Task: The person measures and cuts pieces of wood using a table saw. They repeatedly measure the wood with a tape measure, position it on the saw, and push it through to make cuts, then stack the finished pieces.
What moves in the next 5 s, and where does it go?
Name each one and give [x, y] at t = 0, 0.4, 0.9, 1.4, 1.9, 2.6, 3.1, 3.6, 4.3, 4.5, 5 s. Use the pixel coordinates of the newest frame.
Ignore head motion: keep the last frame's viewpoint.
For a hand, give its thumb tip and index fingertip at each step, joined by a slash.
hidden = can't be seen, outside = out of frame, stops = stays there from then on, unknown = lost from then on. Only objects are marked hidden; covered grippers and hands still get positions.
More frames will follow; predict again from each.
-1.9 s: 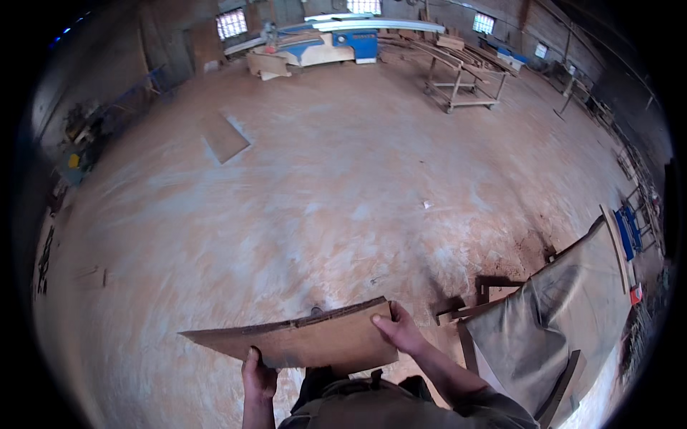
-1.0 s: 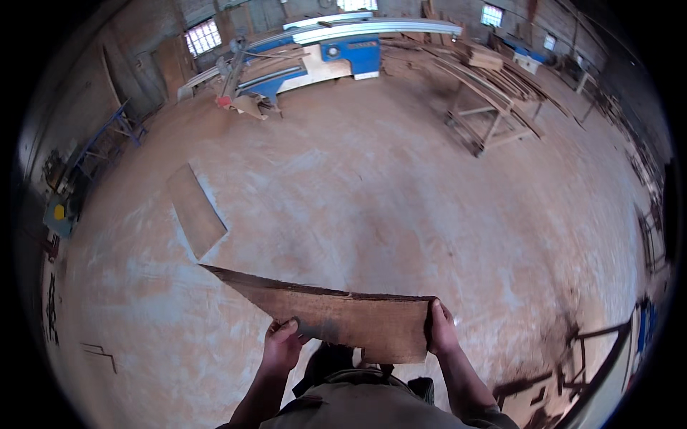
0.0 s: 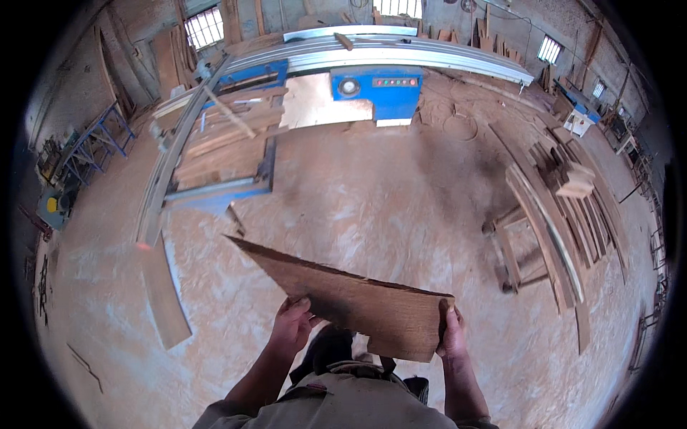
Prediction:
tapered notched wooden board: [356, 304] [372, 178] [393, 96] [430, 77] [451, 71] [442, 56] stops
thick curved wood piece: [343, 41] [343, 41] [343, 41] [343, 41] [341, 43] [393, 34] [393, 40] [420, 38] [458, 50] stops
orange and black tape measure: hidden [407, 40] [407, 40] [407, 40] [407, 40] [407, 40] [423, 44] [440, 50] [463, 41] [457, 37] [439, 39]
left hand: [305, 300]/[311, 286] [343, 159]/[345, 161] [370, 80]/[370, 82] [352, 56]/[341, 55] [341, 57]/[334, 57] [392, 39]/[386, 46] [396, 44]/[389, 50] [409, 40]/[406, 36] [450, 44]/[448, 42] [455, 42]/[456, 46] [438, 47]/[438, 48]
right hand: [449, 306]/[438, 298] [445, 186]/[439, 187] [438, 98]/[429, 105] [455, 75]/[450, 80] [472, 63]/[469, 69] [435, 55]/[434, 52] [402, 52]/[399, 48] [442, 57]/[438, 60] [462, 47]/[461, 51] [455, 46]/[457, 44] [440, 45]/[438, 45]

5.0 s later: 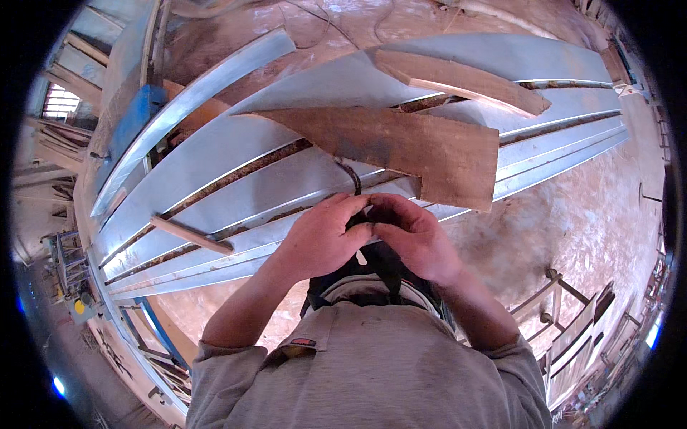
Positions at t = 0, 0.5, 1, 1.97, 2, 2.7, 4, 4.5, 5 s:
tapered notched wooden board: [395, 145] [395, 145] [395, 145] [395, 145] [395, 145] [395, 145] [376, 130] [373, 160] [300, 217]
orange and black tape measure: [363, 218] [249, 131] [266, 130] [281, 126] [282, 124] [384, 189] [542, 158] stops
left hand: [364, 227]/[371, 197] [263, 131]/[254, 129] [279, 130]/[264, 134] [295, 123]/[269, 132] [295, 123]/[269, 132] [394, 204]/[361, 151] [403, 202]/[400, 198] [423, 255]/[429, 257] [300, 323]/[297, 295]
right hand: [373, 228]/[368, 200] [502, 149]/[499, 146] [498, 149]/[497, 149] [495, 149]/[495, 151] [495, 149]/[495, 150] [396, 204]/[392, 183] [412, 176]/[404, 105] [391, 193]/[409, 162] [304, 246]/[317, 229]

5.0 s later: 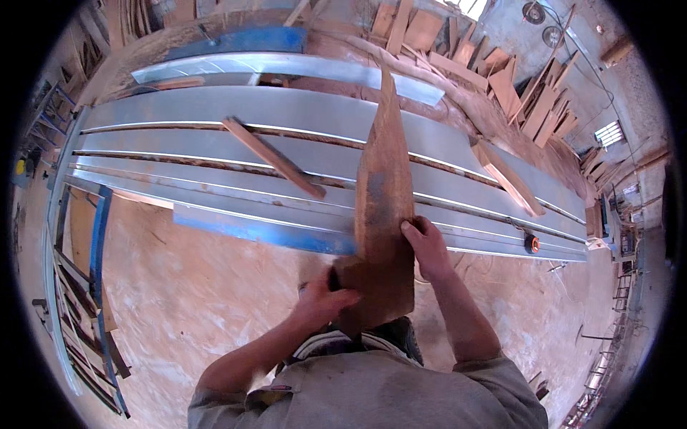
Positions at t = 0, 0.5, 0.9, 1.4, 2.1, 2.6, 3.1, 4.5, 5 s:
tapered notched wooden board: [384, 209] [219, 193] [160, 184] [138, 169] [131, 165] [135, 155] [132, 157] [123, 168] [123, 168]
thin wooden push stick: [274, 158] [274, 158] [274, 158] [274, 158] [274, 158] [274, 158] [274, 158] [288, 145] [276, 148]
metal sliding saw table with blue outrigger frame: [311, 166] [311, 166] [311, 166] [311, 166] [311, 166] [311, 166] [311, 166] [311, 166] [217, 168]
left hand: [356, 293]/[349, 272] [187, 265]/[207, 269] [127, 226]/[144, 235] [108, 200]/[120, 206] [101, 195]/[113, 199] [109, 181]/[118, 190] [108, 184]/[114, 194] [127, 203]/[136, 213] [112, 238]/[106, 240]
right hand: [402, 223]/[401, 222] [223, 202]/[225, 205] [164, 184]/[176, 187] [134, 172]/[152, 161] [128, 167]/[146, 154] [135, 153]/[150, 151] [132, 153]/[148, 148] [317, 176]/[316, 153] [303, 171]/[307, 174]

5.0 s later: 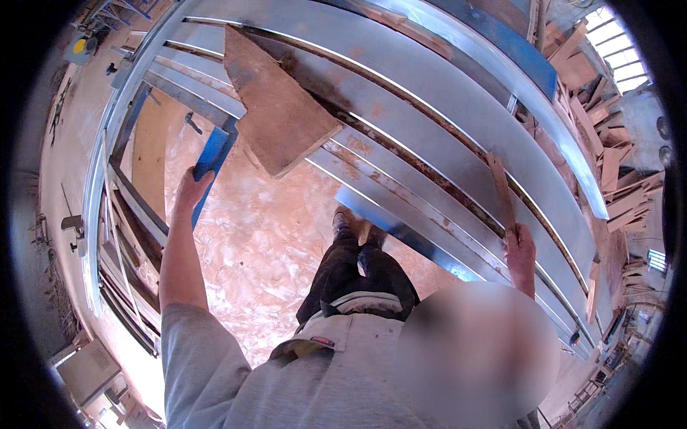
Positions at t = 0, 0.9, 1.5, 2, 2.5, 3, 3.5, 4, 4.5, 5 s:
tapered notched wooden board: [274, 105] [274, 105] [274, 105] [274, 105] [274, 105] [290, 84] [329, 64] [329, 31] [291, 17] [266, 9]
thin wooden push stick: [503, 198] [430, 23] [506, 46] [503, 178] [518, 158] stops
metal sliding saw table with blue outrigger frame: [403, 150] [411, 132] [403, 131] [392, 126] [395, 130] [389, 125] [408, 125] [402, 130] [384, 123] [377, 126]
left hand: [211, 173]/[196, 168] [216, 180]/[196, 175] [216, 181]/[197, 175] [236, 166]/[223, 152] [212, 158]/[210, 174] [214, 160]/[213, 177] [214, 163]/[209, 174] [231, 185]/[210, 171] [231, 191]/[214, 178] [227, 193]/[213, 177]
right hand: [510, 231]/[508, 232] [475, 62]/[470, 52] [550, 53]/[542, 53] [514, 225]/[519, 220] [354, 202]/[343, 206] [316, 142]/[313, 141] [383, 106]/[383, 101] [378, 69]/[380, 66] [327, 39]/[332, 41] [284, 18]/[291, 28]

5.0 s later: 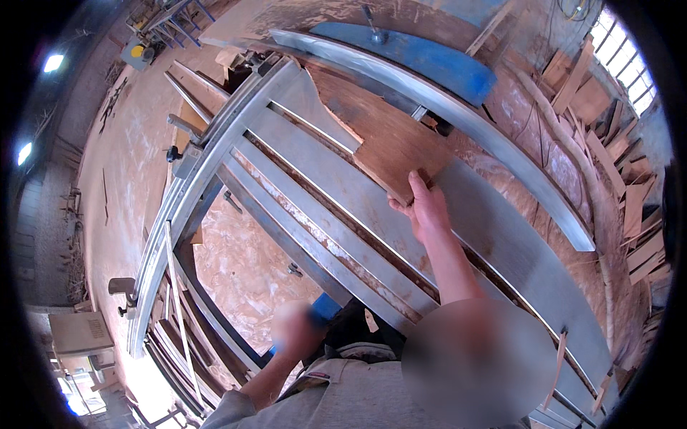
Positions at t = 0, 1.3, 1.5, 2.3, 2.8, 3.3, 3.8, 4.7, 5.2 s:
tapered notched wooden board: [378, 131] [368, 121] [365, 120] [371, 128] [373, 126] [374, 124] [375, 122] [365, 113] [364, 112]
metal sliding saw table with blue outrigger frame: [467, 279] [465, 249] stops
left hand: [322, 327]/[306, 309] [396, 202]/[364, 139] [393, 202]/[363, 142] [387, 199]/[354, 140] [391, 192]/[361, 139] [396, 192]/[362, 137] [392, 188]/[361, 138] [390, 182]/[369, 142] [392, 181]/[371, 144]
right hand: [411, 171]/[411, 173] [420, 149]/[436, 131] [419, 150]/[435, 132] [380, 191]/[412, 159] [384, 184]/[419, 155] [386, 185]/[420, 154] [384, 185]/[422, 153] [363, 153]/[372, 141] [360, 154]/[370, 143]

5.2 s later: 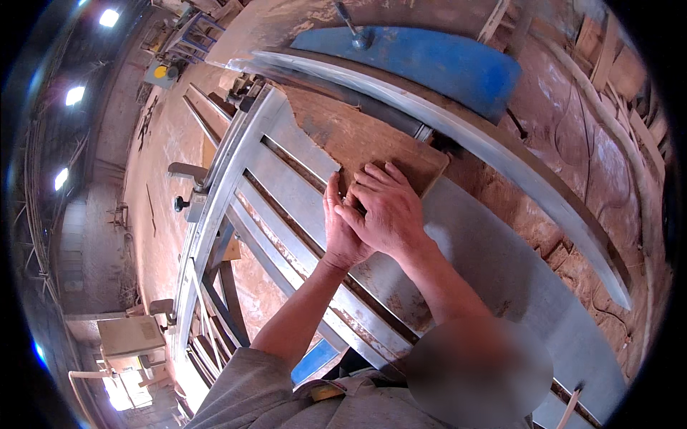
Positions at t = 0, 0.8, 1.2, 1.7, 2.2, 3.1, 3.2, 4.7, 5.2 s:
metal sliding saw table with blue outrigger frame: [472, 295] [478, 294] [479, 293] [479, 294] [484, 295] [486, 290] [487, 290] [480, 293] [479, 296]
right hand: [342, 205]/[356, 186] [344, 203]/[356, 187] [341, 201]/[357, 193] [342, 195]/[356, 183] [344, 193]/[357, 185] [346, 190]/[357, 188] [346, 190]/[357, 187] [341, 188]/[358, 187] [340, 186]/[357, 185]

